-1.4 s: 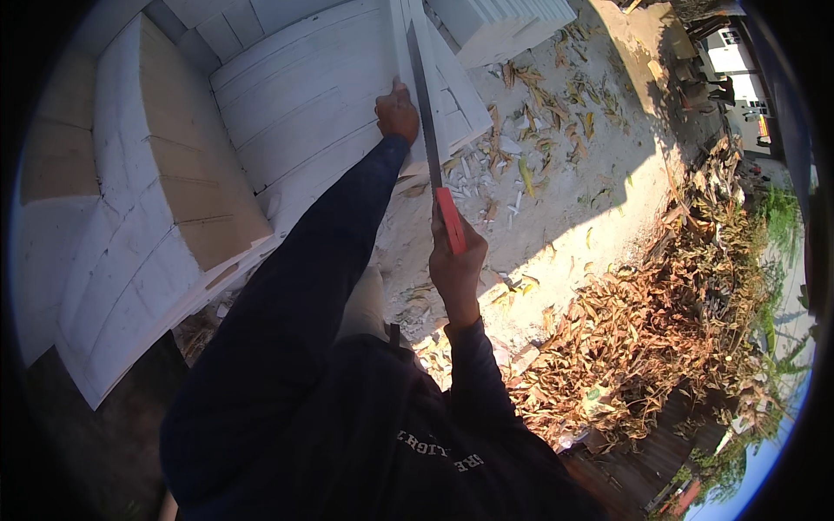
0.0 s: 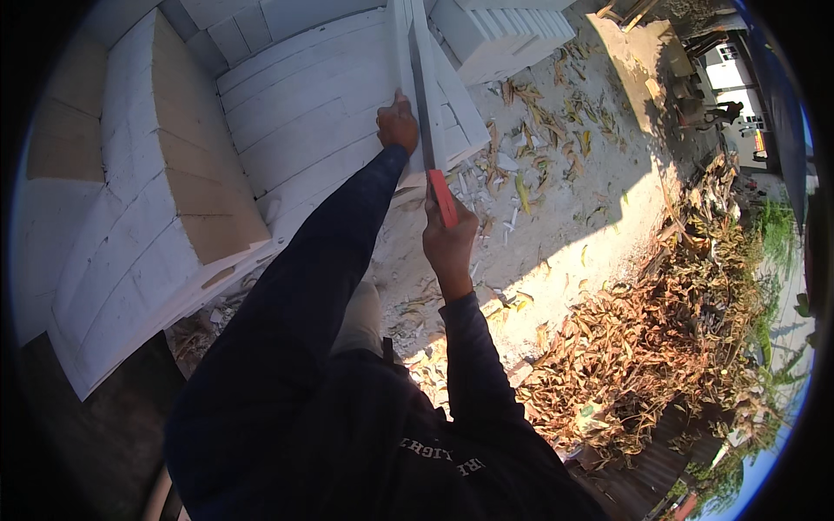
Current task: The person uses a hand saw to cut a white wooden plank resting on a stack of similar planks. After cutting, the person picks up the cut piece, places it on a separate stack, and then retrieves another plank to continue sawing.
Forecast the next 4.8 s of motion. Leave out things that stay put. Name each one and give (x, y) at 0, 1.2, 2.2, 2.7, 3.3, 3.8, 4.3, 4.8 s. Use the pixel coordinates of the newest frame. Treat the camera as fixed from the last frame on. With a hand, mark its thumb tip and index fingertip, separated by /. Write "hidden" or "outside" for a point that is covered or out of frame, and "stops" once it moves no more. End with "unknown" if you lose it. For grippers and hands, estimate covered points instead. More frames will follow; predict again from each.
hand saw with red handle: (426, 134) (428, 135) (425, 209) (432, 213) (429, 166) (428, 192) (426, 212) (430, 205)
long white grooved plank: (412, 63) (414, 73) (411, 84) (416, 80) (417, 85) (413, 94) (404, 93) (410, 84)
right hand: (433, 214)/(437, 193) (433, 218)/(436, 201) (430, 280)/(438, 259) (434, 290)/(444, 268) (431, 245)/(439, 224) (422, 271)/(437, 242) (416, 295)/(437, 256) (432, 288)/(444, 265)

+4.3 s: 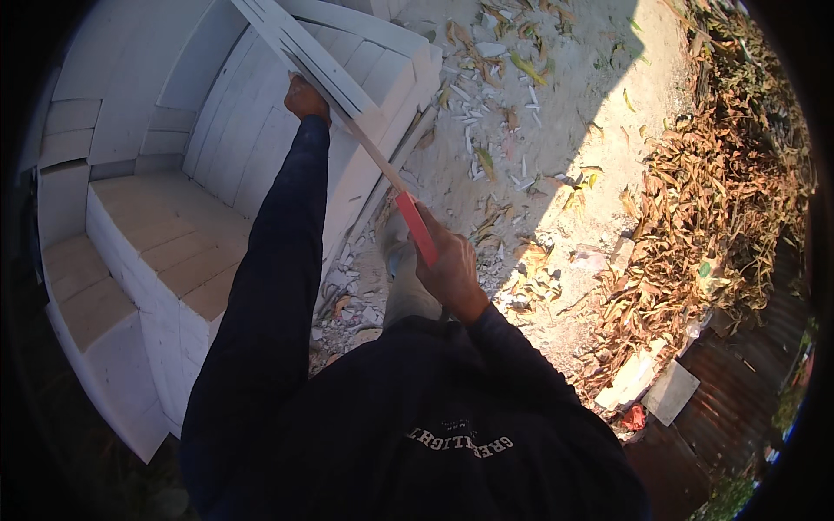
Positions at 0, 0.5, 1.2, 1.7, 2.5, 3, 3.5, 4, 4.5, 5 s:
hand saw with red handle: (377, 156) (379, 147) (378, 155) (373, 145) (569, 171) (569, 186) (541, 148) (500, 117) (504, 107) (515, 94)
long white grooved plank: (317, 63) (315, 52) (315, 52) (312, 50) (302, 47) (296, 45) (298, 41) (291, 40) (296, 41) (298, 41)
left hand: (296, 73)/(310, 70) (301, 71)/(304, 68) (302, 71)/(306, 69) (303, 71)/(306, 69) (367, 116)/(325, 87) (358, 96)/(344, 86) (347, 92)/(331, 78) (343, 93)/(334, 87) (338, 89)/(327, 82) (336, 91)/(326, 80)
right hand: (418, 241)/(414, 192) (429, 225)/(429, 195) (415, 236)/(420, 199) (416, 232)/(424, 214) (571, 275)/(582, 247) (572, 285)/(578, 259) (553, 267)/(565, 235) (509, 250)/(523, 224) (504, 241)/(515, 223) (527, 217)/(535, 199)

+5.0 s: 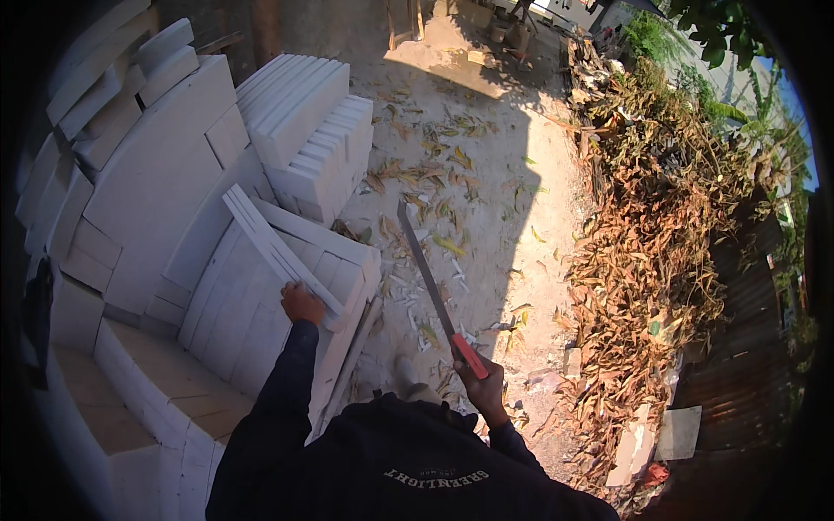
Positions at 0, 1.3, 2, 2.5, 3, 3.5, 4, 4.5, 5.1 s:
hand saw with red handle: (433, 289) (434, 304) (385, 326) (370, 341) (366, 339) (364, 340) (363, 335) (356, 328) (345, 321)
left hand: (311, 296)/(302, 286) (314, 297)/(299, 283) (328, 314)/(310, 308) (327, 310)/(315, 304) stops
right hand: (457, 363)/(460, 351) (460, 362)/(463, 348) (440, 385)/(440, 363) (422, 394)/(420, 376) (414, 392)/(414, 371) (415, 392)/(407, 367) (415, 390)/(413, 371) (408, 385)/(406, 365) (398, 375)/(396, 357)

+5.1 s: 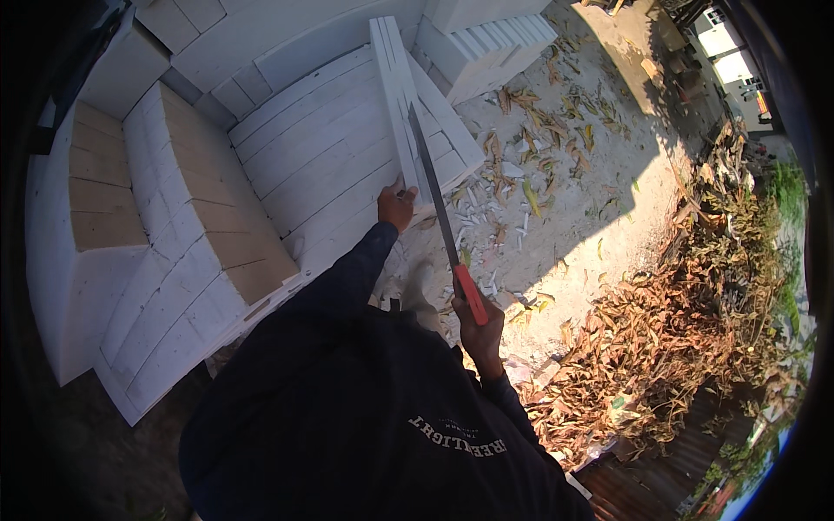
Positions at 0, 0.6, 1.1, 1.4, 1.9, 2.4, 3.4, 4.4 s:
hand saw with red handle: (440, 215) (434, 197) (430, 202) (432, 200) (441, 195) (436, 172) (429, 169) (434, 148)
right hand: (457, 300)/(464, 281) (451, 280)/(459, 255) (447, 286)/(453, 252) (450, 285)/(454, 249) (463, 279)/(467, 258) (452, 252)/(459, 232) (440, 242)/(446, 216) (446, 222)/(451, 209)

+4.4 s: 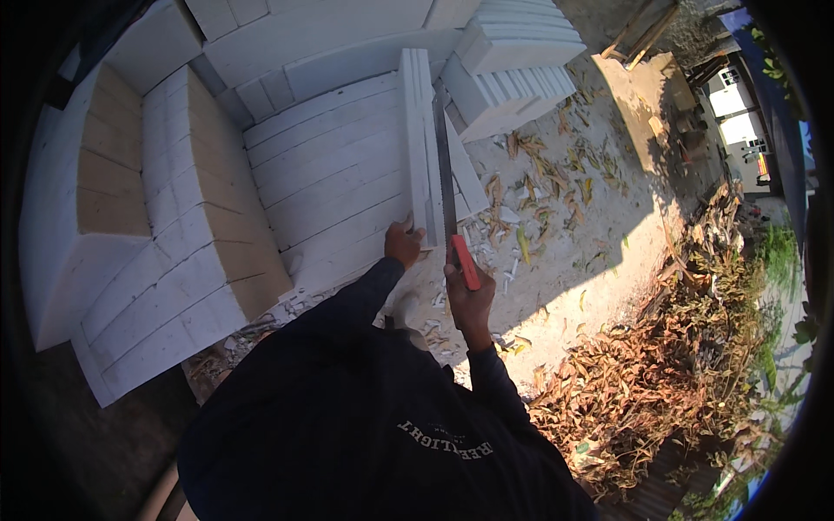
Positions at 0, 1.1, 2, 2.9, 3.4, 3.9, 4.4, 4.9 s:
hand saw with red handle: (448, 195) (434, 176) (438, 161) (444, 156) (438, 133) (432, 124) (428, 123) (435, 115)
right hand: (448, 268)/(455, 256) (440, 242)/(448, 223) (442, 213)/(447, 200) (446, 218)/(454, 210) (441, 185)/(445, 183) (435, 172)/(441, 172) (432, 179)/(438, 161) (434, 168)/(441, 169)

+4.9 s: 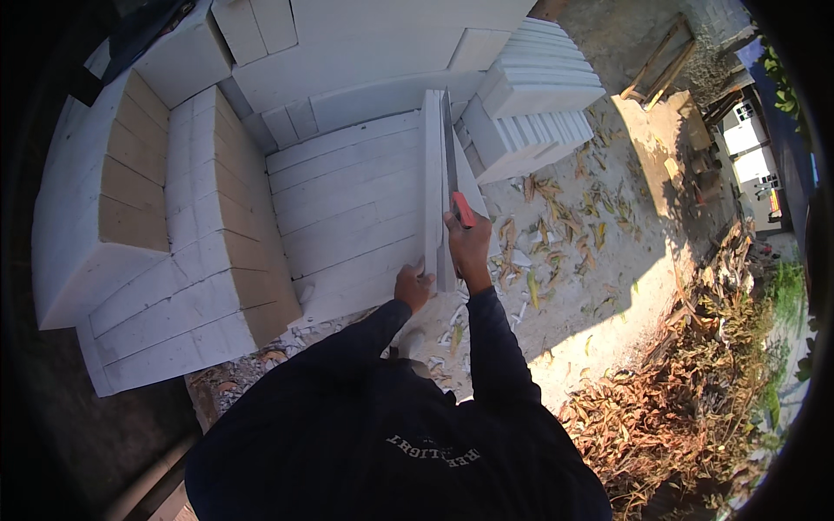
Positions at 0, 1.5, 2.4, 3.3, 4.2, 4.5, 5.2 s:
hand saw with red handle: (452, 163) (466, 172) (354, 244) stops
long white grooved plank: (438, 186) (439, 187) (440, 189) (440, 188) (491, 220) (559, 261) (575, 307)
left hand: (433, 279)/(421, 258) (428, 272)/(418, 256) (356, 272)/(357, 270) (373, 270)/(371, 272) (443, 215)/(466, 223) (506, 255)/(531, 276) (436, 324)/(425, 326)
right hand: (448, 216)/(455, 217) (460, 240)/(471, 223) (420, 293)/(468, 270) (410, 284)/(448, 266) (501, 292)/(541, 268) (558, 327)/(602, 312) (563, 321)/(574, 319)

